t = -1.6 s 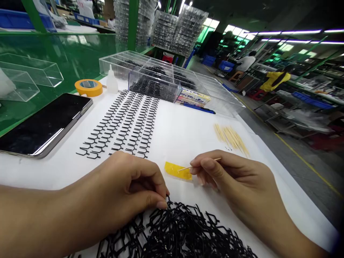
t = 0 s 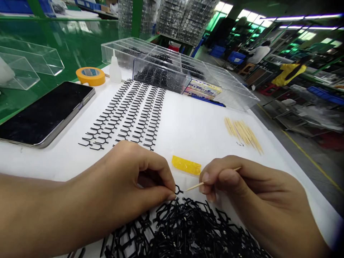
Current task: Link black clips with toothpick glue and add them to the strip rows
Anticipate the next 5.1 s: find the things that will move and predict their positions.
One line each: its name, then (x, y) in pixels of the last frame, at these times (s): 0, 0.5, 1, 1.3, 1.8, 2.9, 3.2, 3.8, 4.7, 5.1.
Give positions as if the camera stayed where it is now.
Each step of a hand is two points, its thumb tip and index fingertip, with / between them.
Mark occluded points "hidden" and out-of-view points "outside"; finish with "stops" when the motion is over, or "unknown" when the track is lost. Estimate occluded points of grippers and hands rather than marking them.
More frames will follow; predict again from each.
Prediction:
wooden toothpick: (212, 180) (213, 181) (225, 168) (219, 165) (220, 157) (216, 174) (215, 184) (213, 183) (215, 160) (224, 159)
black Y-shaped clip: (177, 190) (177, 190) (179, 191) (183, 190) (182, 188) (177, 190) (177, 190) (177, 190) (179, 192) (146, 139)
left hand: (168, 193)/(176, 200) (164, 191)/(174, 200) (171, 193)/(176, 202) (172, 192)/(176, 201) (170, 189)/(178, 198) (174, 184)/(175, 198) (175, 185)/(177, 199) (172, 186)/(177, 201) (180, 184)/(179, 195) (151, 131)/(147, 138)
right hand: (210, 166)/(203, 188) (211, 167)/(204, 187) (231, 165)/(213, 172) (240, 175)/(211, 175) (223, 150)/(208, 160) (224, 160)/(210, 180) (230, 172)/(214, 195) (227, 171)/(213, 194) (222, 148)/(210, 168) (236, 145)/(219, 167)

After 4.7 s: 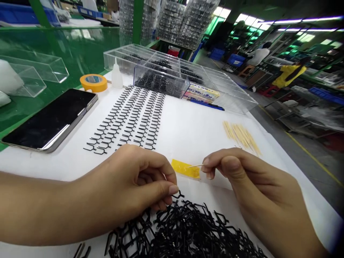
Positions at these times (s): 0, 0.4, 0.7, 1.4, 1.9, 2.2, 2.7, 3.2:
wooden toothpick: (212, 164) (220, 163) (225, 165) (227, 168) (226, 168) (227, 168) (228, 169) (229, 173)
black Y-shaped clip: (178, 195) (147, 144) (148, 161) (148, 158) (149, 158) (149, 157) (168, 168) (168, 168)
left hand: (179, 187)/(178, 197) (151, 137)/(147, 144) (149, 153)/(149, 157) (143, 154)/(147, 160) (143, 152)/(146, 159) (145, 153)/(146, 161) (161, 162)/(154, 143) unknown
right hand: (218, 153)/(208, 172) (230, 149)/(216, 171) (238, 152)/(220, 175) (243, 153)/(218, 174) (238, 154)/(221, 178) (236, 152)/(219, 174) (242, 153)/(222, 176) (251, 154)/(229, 179)

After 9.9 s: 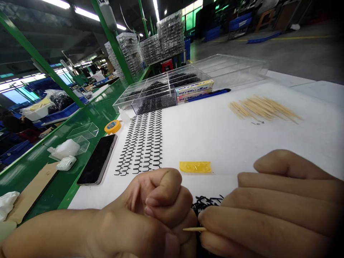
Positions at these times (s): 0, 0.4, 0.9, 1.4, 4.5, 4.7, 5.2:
right hand: (201, 223)/(210, 233) (194, 225)/(208, 233) (188, 223)/(207, 231) (192, 229)/(208, 234) unknown

